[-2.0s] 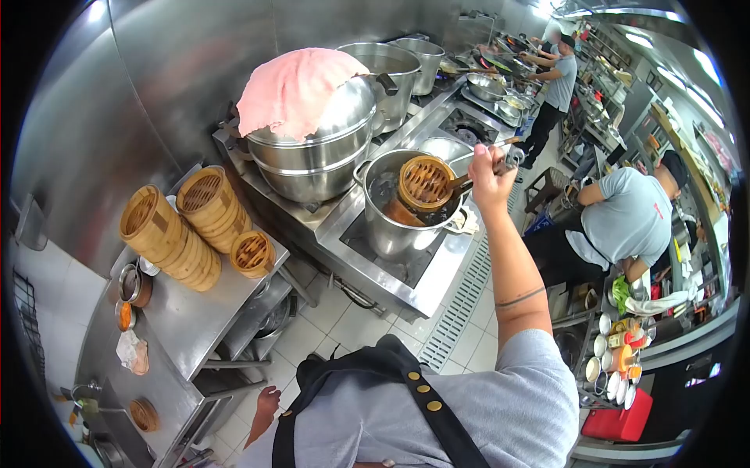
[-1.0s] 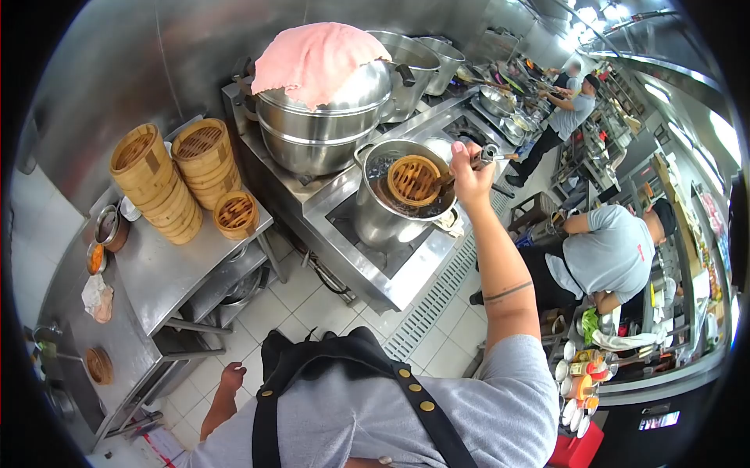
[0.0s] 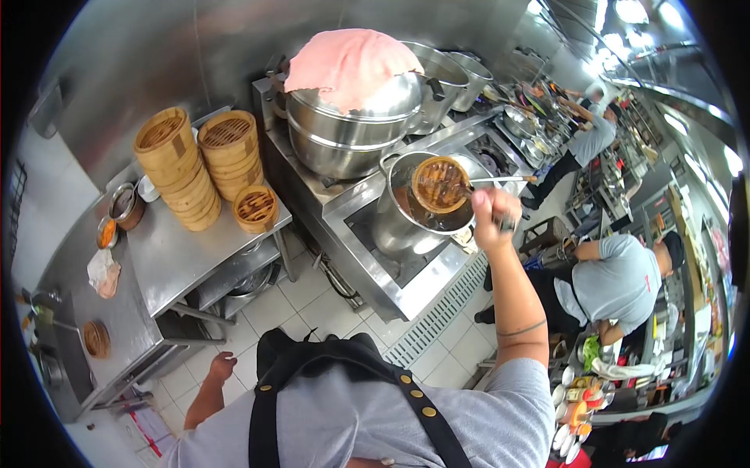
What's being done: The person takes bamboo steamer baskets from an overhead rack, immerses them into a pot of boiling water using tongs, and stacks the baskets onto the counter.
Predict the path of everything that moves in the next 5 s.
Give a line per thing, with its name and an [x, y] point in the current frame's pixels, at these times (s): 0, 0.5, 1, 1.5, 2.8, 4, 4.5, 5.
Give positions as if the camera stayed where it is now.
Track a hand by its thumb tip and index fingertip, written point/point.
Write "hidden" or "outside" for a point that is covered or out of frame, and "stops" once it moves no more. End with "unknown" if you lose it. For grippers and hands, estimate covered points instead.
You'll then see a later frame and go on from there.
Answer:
metal tongs: [487, 207] [443, 218] [379, 215] [369, 212] [459, 167] [507, 181] [506, 218] [494, 214]
small light bamboo steamer basket: [441, 185] [467, 144] [447, 153] [341, 161] [254, 198] stops
left hand: [236, 361]/[232, 355] [228, 345]/[226, 340] [210, 350]/[210, 346] [197, 350]/[196, 346] [203, 350]/[203, 343] [242, 363]/[240, 359] [237, 351]/[235, 345] [242, 351]/[239, 346]
right hand: [477, 191]/[487, 214] [405, 247]/[427, 257] [359, 257]/[349, 249] [436, 198]/[417, 209] [493, 133]/[485, 147] [507, 160]/[501, 173] [541, 206]/[528, 211] [523, 198]/[512, 204]

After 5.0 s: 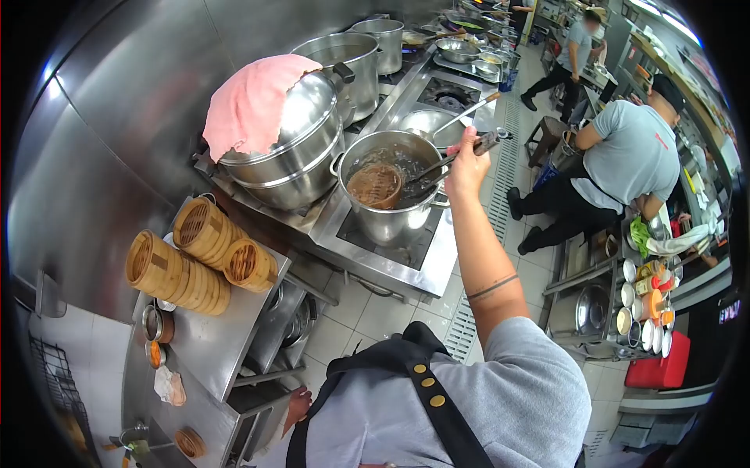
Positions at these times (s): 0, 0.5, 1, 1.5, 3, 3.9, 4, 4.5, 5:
metal tongs: [452, 161] [464, 158] [419, 145] [427, 173] [437, 140] [446, 155] [448, 156] [417, 163] [371, 169]
small dark bamboo steamer basket: [376, 185] [372, 171] [376, 182] [379, 182] [399, 188] [384, 128] [385, 126] [373, 170] [358, 178]
left hand: [310, 392]/[307, 389] [313, 395]/[309, 391] [309, 385]/[307, 382] [315, 397]/[310, 392] [311, 389]/[309, 384] [307, 395]/[304, 390] [307, 395]/[304, 390] [305, 394]/[301, 390] [295, 399]/[293, 395]
right hand: [473, 128]/[465, 141] [513, 142]/[497, 150] [437, 121]/[427, 129] [443, 142]/[437, 159] [417, 113]/[429, 136] [432, 160]/[455, 165] [430, 162]/[454, 166] [403, 147]/[418, 164] [373, 124]/[392, 148]

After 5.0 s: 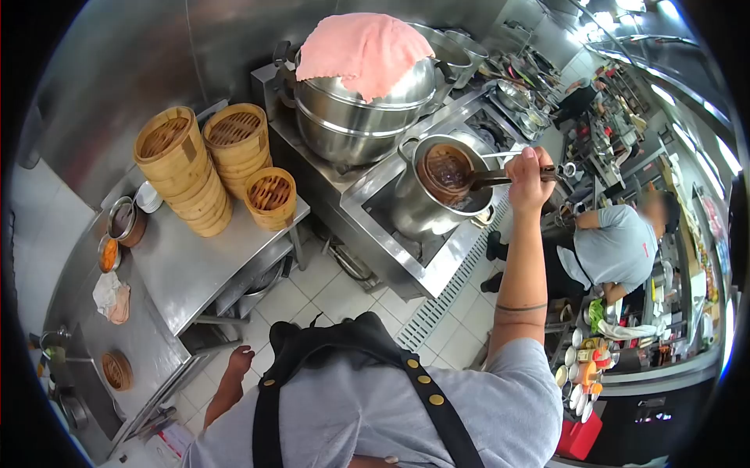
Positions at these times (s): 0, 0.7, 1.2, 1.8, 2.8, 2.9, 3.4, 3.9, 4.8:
metal tongs: [506, 177] [477, 188] [287, 153] [269, 135] [474, 156] [469, 149] [486, 174] [530, 190] [520, 196]
small dark bamboo steamer basket: [446, 170] [419, 151] [272, 180] stops
small light bamboo steamer basket: [451, 194] [451, 194] [451, 194] [451, 194] [458, 194] [455, 196] [443, 196] [447, 185] [457, 170]
left hand: [253, 354]/[250, 349] [231, 349]/[229, 342] [230, 350]/[227, 345] [237, 350]/[234, 345] [274, 345]/[271, 340] [279, 343]/[275, 337] [292, 379]/[293, 375] [294, 353]/[291, 347] [300, 366]/[295, 360]
right hand: [530, 150]/[528, 172] [536, 167]/[526, 191] [286, 116]/[296, 136] [246, 122]/[255, 139] [459, 113]/[463, 123] [450, 116]/[455, 126] [475, 131]/[478, 144] [531, 170]/[530, 188] [507, 181]/[515, 196]

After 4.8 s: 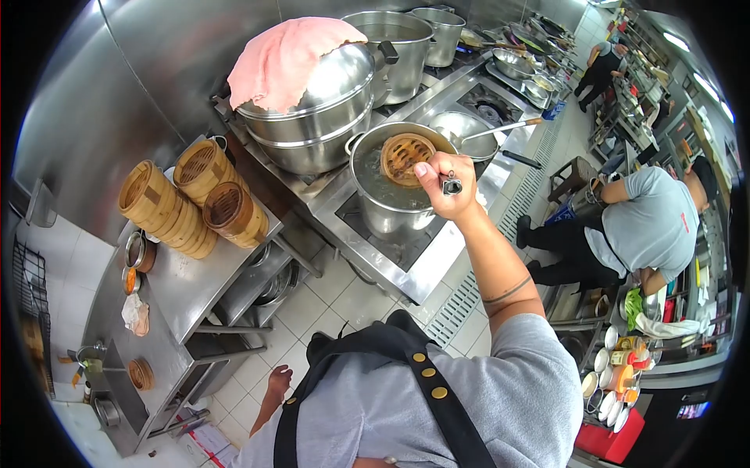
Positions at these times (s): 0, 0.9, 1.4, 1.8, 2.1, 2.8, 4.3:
metal tongs: [445, 181] [443, 169] [452, 157] [451, 165] [446, 189] [407, 218] [159, 193]
small light bamboo steamer basket: [408, 159] [395, 189] [393, 167] [395, 153] [392, 135] [404, 127] [190, 215]
left hand: [291, 372]/[289, 366] [301, 372]/[297, 365] [301, 379]/[297, 371] [297, 374]/[293, 371] [296, 375]/[293, 372] [297, 377]/[292, 373] [211, 389]/[207, 386]
right hand: [419, 165]/[439, 182] [449, 111]/[449, 132] [452, 115]/[463, 146] [452, 140]/[465, 165] [442, 186]/[463, 198] [403, 293]/[402, 288] [139, 147]/[148, 160]

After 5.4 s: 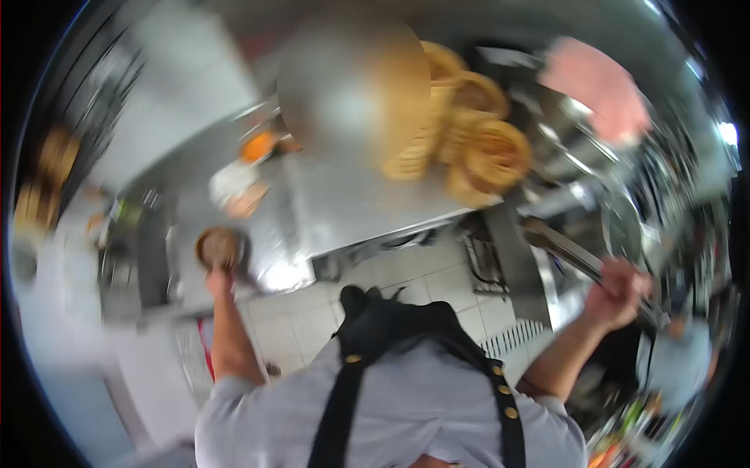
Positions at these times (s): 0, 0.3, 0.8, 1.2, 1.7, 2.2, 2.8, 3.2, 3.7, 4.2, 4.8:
metal tongs: [586, 263] [626, 314] [613, 377] [605, 382] [589, 344] [479, 311] [272, 271] [140, 224] [81, 231] [68, 182] [79, 170]
small brown bamboo steamer basket: [219, 249] [349, 208] [639, 226] [626, 235] [620, 239] stops
stack of small bamboo steamer baskets with a dark top: [56, 156] [56, 156] [56, 156] [56, 156] [56, 156] [56, 156] [56, 156] [56, 156] [58, 142] [66, 129] [50, 145]
left hand: [224, 264]/[222, 266] [337, 225]/[337, 213] [639, 210]/[638, 199] [634, 219]/[631, 212] [549, 245]/[547, 235] [235, 304]/[234, 289] [80, 248]/[75, 234] [33, 199]/[36, 187] [37, 160]/[52, 150] [38, 149]/[59, 134] [32, 167]/[52, 141]
right hand: [637, 284]/[628, 289] [635, 314]/[628, 323] [617, 373]/[612, 382] [610, 376]/[604, 386] [585, 337]/[586, 345] [449, 308]/[465, 314] [251, 264]/[263, 265] [128, 216]/[129, 204] [74, 225]/[78, 218] [42, 159]/[57, 149] [42, 136]/[61, 133]

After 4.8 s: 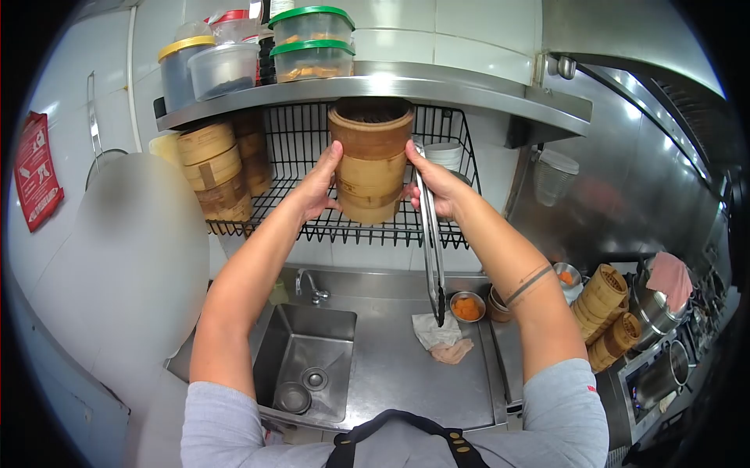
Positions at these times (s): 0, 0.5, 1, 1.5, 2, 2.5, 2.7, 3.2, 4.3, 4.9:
metal tongs: [430, 238] [441, 244] [559, 320] [636, 438] hidden [696, 382] [696, 375] [686, 382] hidden hidden
stack of small bamboo steamer baskets with a dark top: [370, 159] [378, 163] [450, 230] [629, 371] [684, 382] [708, 340] [706, 336] [689, 345] [695, 356] [693, 356]
left hand: [334, 142]/[342, 151] [350, 195]/[342, 152] [409, 255]/[397, 217] [623, 389]/[618, 367] [684, 377]/[682, 370] [712, 326]/[708, 325] [711, 319]/[706, 322] [697, 330]/[689, 334] [575, 404]/[572, 400] [532, 417]/[530, 415]
right hand: [408, 143]/[398, 168] [415, 188]/[410, 162] [552, 294]/[541, 235] [656, 400]/[645, 385] unknown

